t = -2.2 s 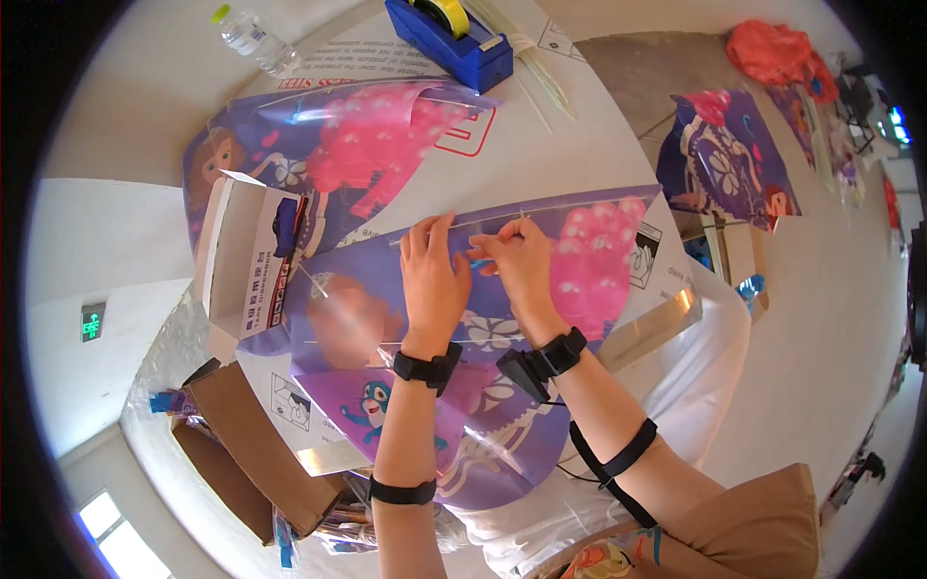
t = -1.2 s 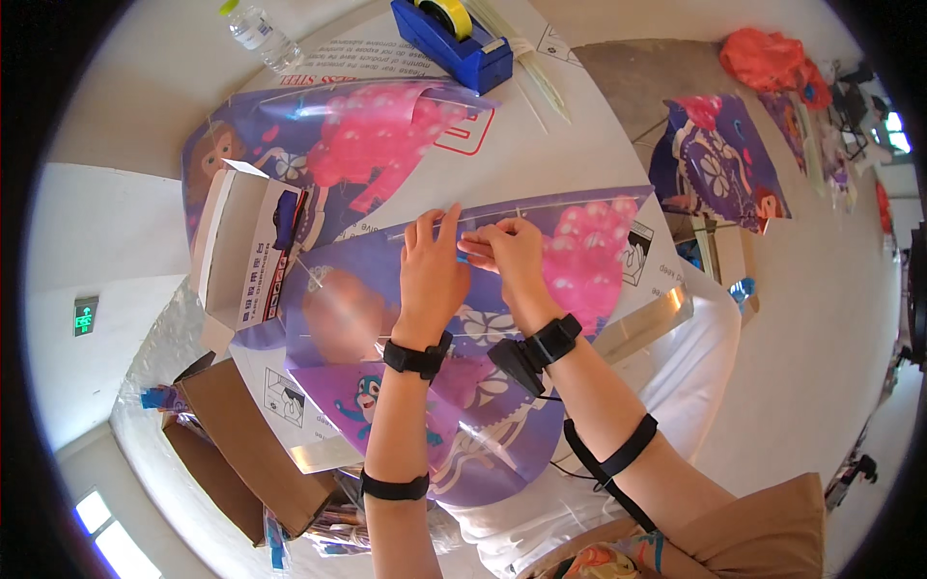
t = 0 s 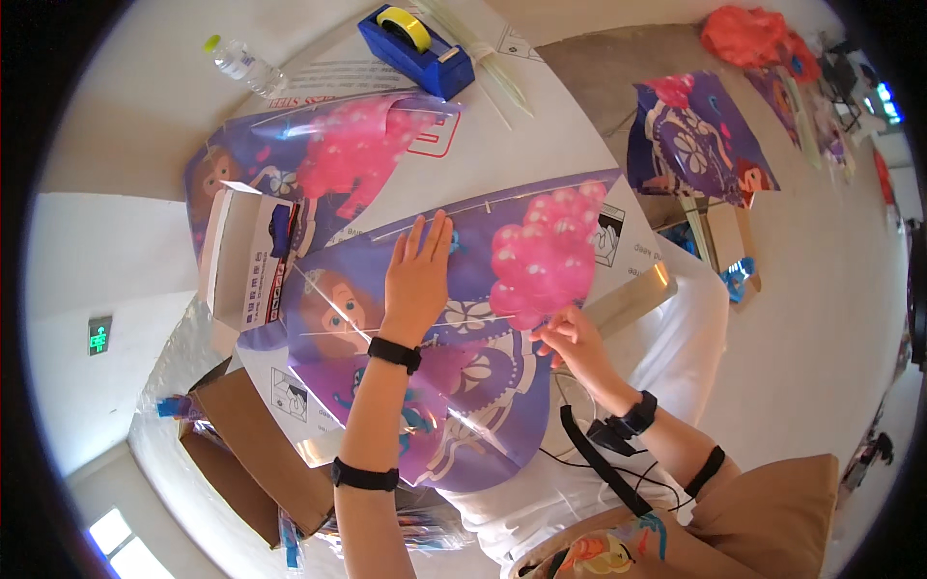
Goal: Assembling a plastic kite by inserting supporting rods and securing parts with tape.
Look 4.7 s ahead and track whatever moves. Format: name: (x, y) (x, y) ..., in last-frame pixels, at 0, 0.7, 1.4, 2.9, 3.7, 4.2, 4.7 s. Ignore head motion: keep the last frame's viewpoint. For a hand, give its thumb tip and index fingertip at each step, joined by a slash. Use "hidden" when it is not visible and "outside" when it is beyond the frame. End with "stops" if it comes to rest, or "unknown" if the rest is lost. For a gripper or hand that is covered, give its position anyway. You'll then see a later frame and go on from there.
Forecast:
purple princess kite sheet: (449, 330) (433, 354) (439, 307) (454, 301) stops
thin white rod: (406, 327) (406, 327) hidden hidden (466, 227) (415, 292) (316, 368)
left hand: (429, 262)/(447, 217) (444, 427)/(403, 400) (336, 426)/(342, 435) (391, 426)/(376, 409) (420, 447)/(408, 429) (390, 402)/(382, 380) (304, 375)/(320, 352)
right hand: (544, 334)/(549, 333) (540, 294)/(533, 274) (605, 246)/(594, 211) (492, 240)/(488, 237) (495, 239)/(503, 233) (484, 260)/(480, 257) (344, 328)/(334, 324)

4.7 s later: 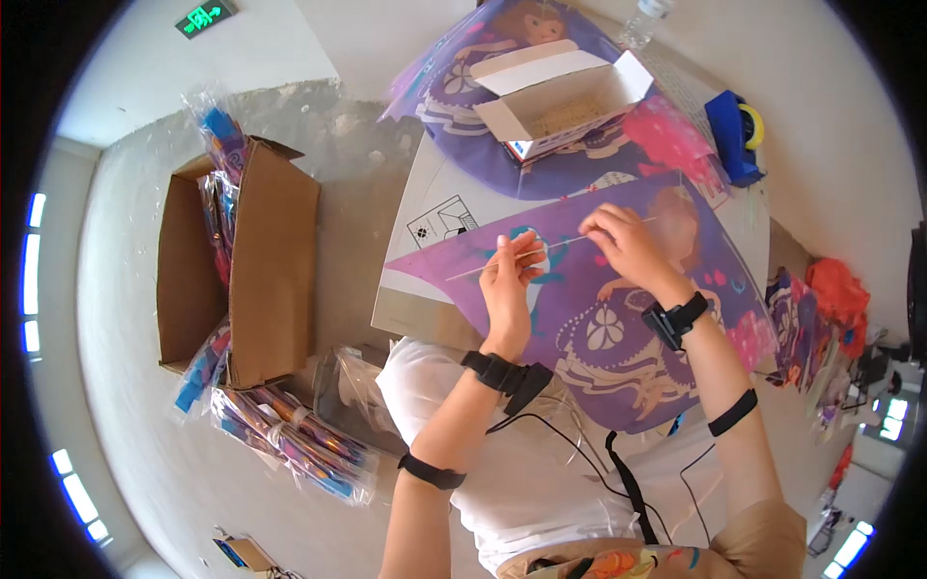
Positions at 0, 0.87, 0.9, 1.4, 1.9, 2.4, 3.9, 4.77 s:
thin white rod: (555, 245) (522, 227) (523, 227) (519, 233) (517, 226) (509, 230) (516, 227) (517, 224)
small rubber connector tube: hidden (489, 230) (489, 231) (490, 234) (547, 219) (536, 224) stops
left hand: (507, 236)/(532, 234) (485, 233)/(493, 230) (485, 233)/(493, 230) (481, 231)/(492, 228) (469, 238)/(483, 242) (522, 277)/(490, 236) (522, 283)/(483, 238) (520, 285)/(483, 238)
right hand: (593, 239)/(588, 229) (504, 246)/(491, 224) (504, 245)/(492, 224) (504, 246)/(499, 232) (550, 225)/(548, 211) (538, 228)/(536, 216) (543, 228)/(541, 215) (558, 215)/(555, 208)

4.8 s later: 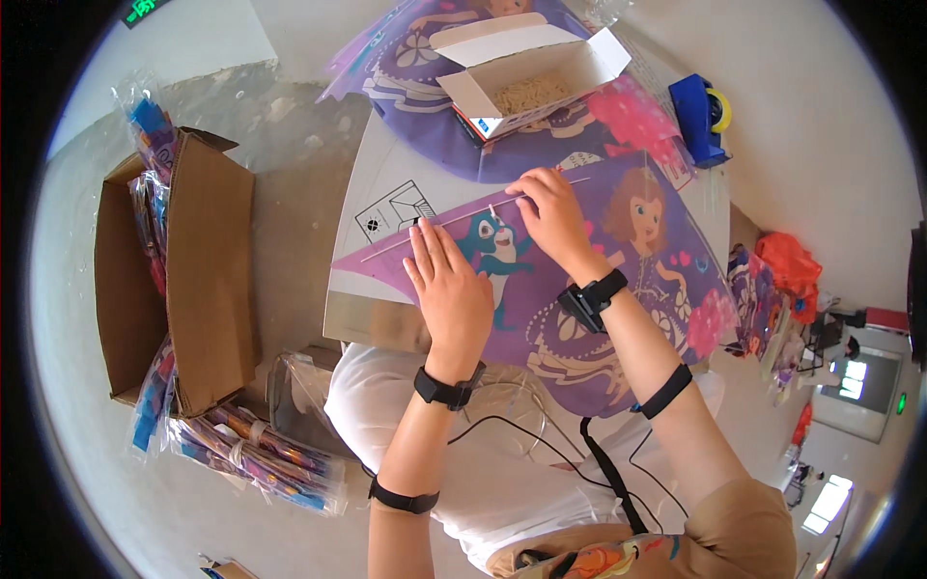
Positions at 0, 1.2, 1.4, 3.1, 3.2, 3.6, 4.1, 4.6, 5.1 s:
right hand: (519, 200)/(517, 192) (523, 193)/(522, 193) (524, 192)/(522, 192) (499, 213)/(497, 202) (498, 214)/(497, 202) (498, 213)/(498, 201) (500, 214)/(499, 199) (501, 216)/(498, 194) (683, 213)/(695, 195)

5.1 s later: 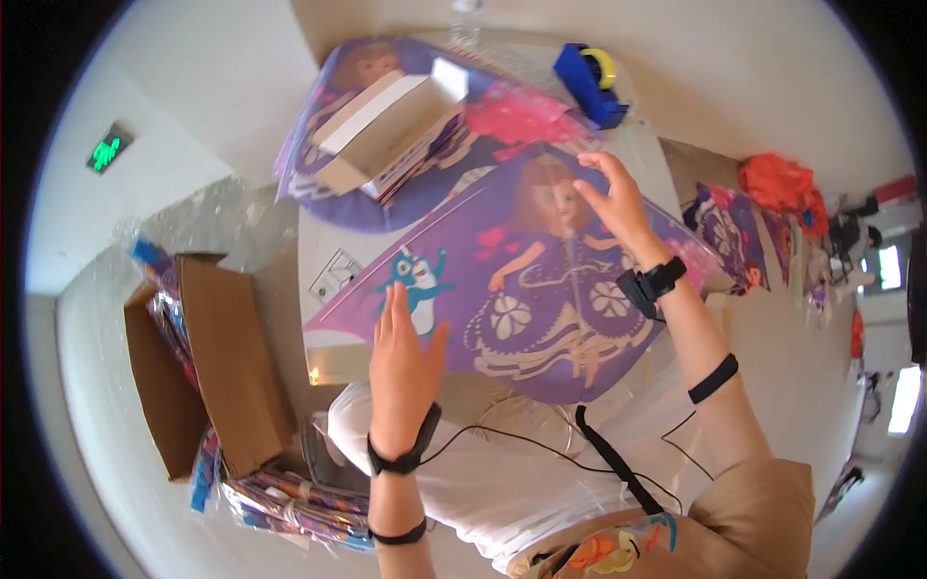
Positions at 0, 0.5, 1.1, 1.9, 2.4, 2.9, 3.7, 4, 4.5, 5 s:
strip of clear tape: hidden hidden (594, 89) (650, 193) (638, 198) (687, 178) (403, 263) (388, 251) (401, 253) (394, 258)
left hand: (436, 327)/(396, 284) (630, 216)/(634, 210) (586, 129)/(589, 135) (601, 105)/(598, 113) (600, 106)/(596, 116) (640, 76)/(648, 73) (292, 365)/(285, 354) (299, 327)/(304, 334) (310, 322)/(314, 331) (312, 330)/(312, 338)
right hand: (577, 184)/(581, 161) (612, 95)/(617, 106) (604, 87)/(599, 93) (693, 268)/(686, 272) (678, 281)/(671, 289) (725, 284)/(722, 285) (533, 197)/(537, 193) (498, 183)/(498, 186) (500, 188)/(501, 174) (491, 192)/(497, 176)

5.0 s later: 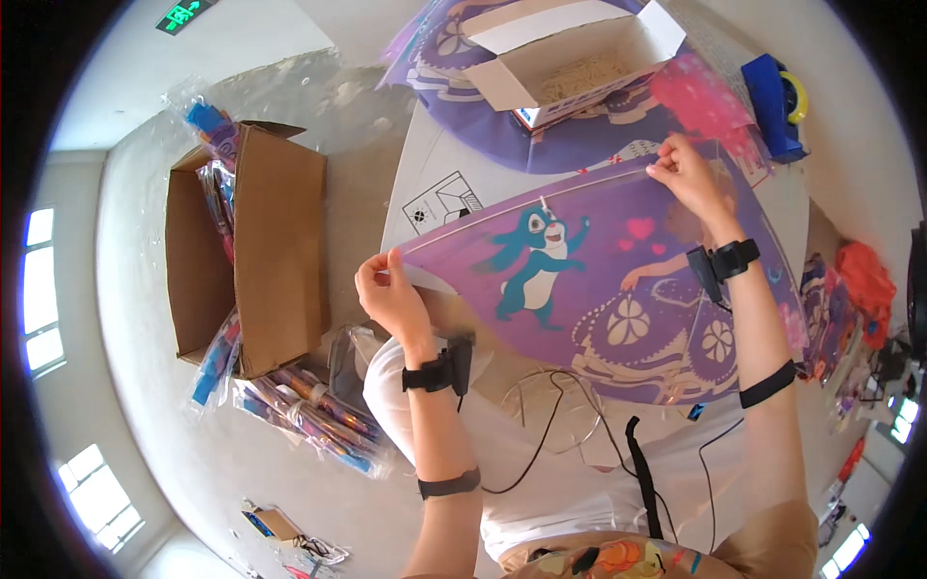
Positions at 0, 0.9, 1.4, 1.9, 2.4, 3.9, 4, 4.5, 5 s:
thin white rod: (524, 204) (524, 204) (524, 204) (524, 204) (526, 203) hidden hidden (801, 304) (883, 265)
strip of clear tape: (521, 200) (528, 199) (528, 200) (528, 197) (512, 205) (740, 438) (769, 448) (816, 303) (894, 276)
left hand: (393, 251)/(390, 259) (401, 253)/(396, 263) (396, 253)/(393, 262) (397, 253)/(395, 261) (393, 254)/(394, 260) (709, 482)/(718, 489) (744, 498)/(757, 496) (599, 286)/(588, 231) (581, 271)/(570, 220)
right hand: (649, 168)/(661, 154) (647, 164)/(661, 153) (649, 164)/(662, 154) (658, 169)/(659, 157) (618, 179)/(615, 168) (716, 418)/(765, 436) (751, 405)/(783, 430) (868, 280)/(867, 285) unknown

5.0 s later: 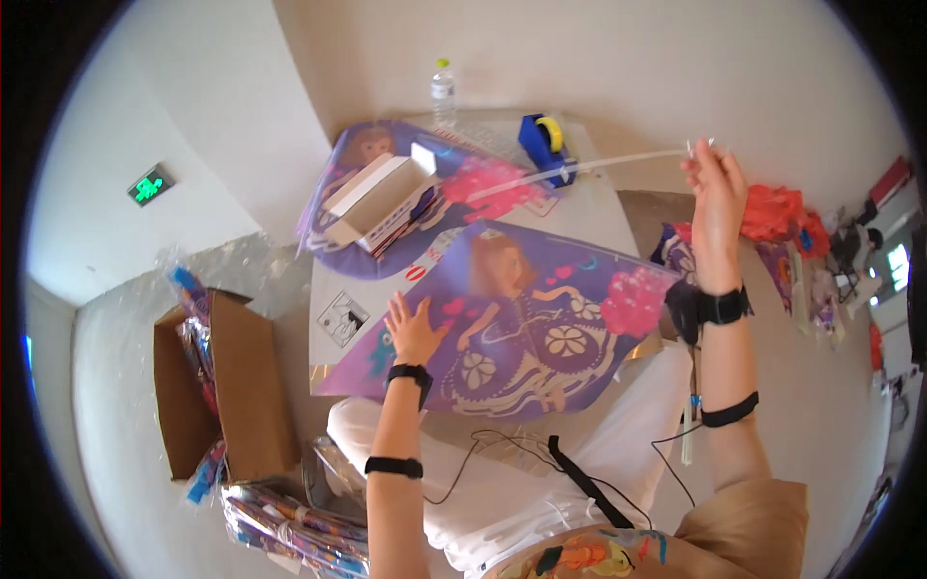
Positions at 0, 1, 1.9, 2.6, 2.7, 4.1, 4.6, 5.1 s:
thin white rod: (579, 168) (519, 405) (511, 402) (553, 373) (550, 370) (529, 342) (420, 305) (410, 299)
strip of clear tape: (601, 162) (504, 410) (491, 400) (564, 378) (559, 377) (695, 324) hidden hidden
left hand: (444, 327)/(423, 297) (465, 417)/(459, 413) (427, 401)/(430, 387) (584, 439)/(580, 408) (585, 438)/(581, 407) (426, 348)/(424, 344) (339, 357)/(339, 352) (356, 358)/(354, 357)
right hand: (707, 143)/(702, 150) (627, 367)/(619, 369) (614, 391)/(609, 393) (641, 417)/(629, 413) (637, 420)/(625, 414) (756, 322)/(752, 322) (831, 309)/(830, 311) (807, 298)/(806, 297)

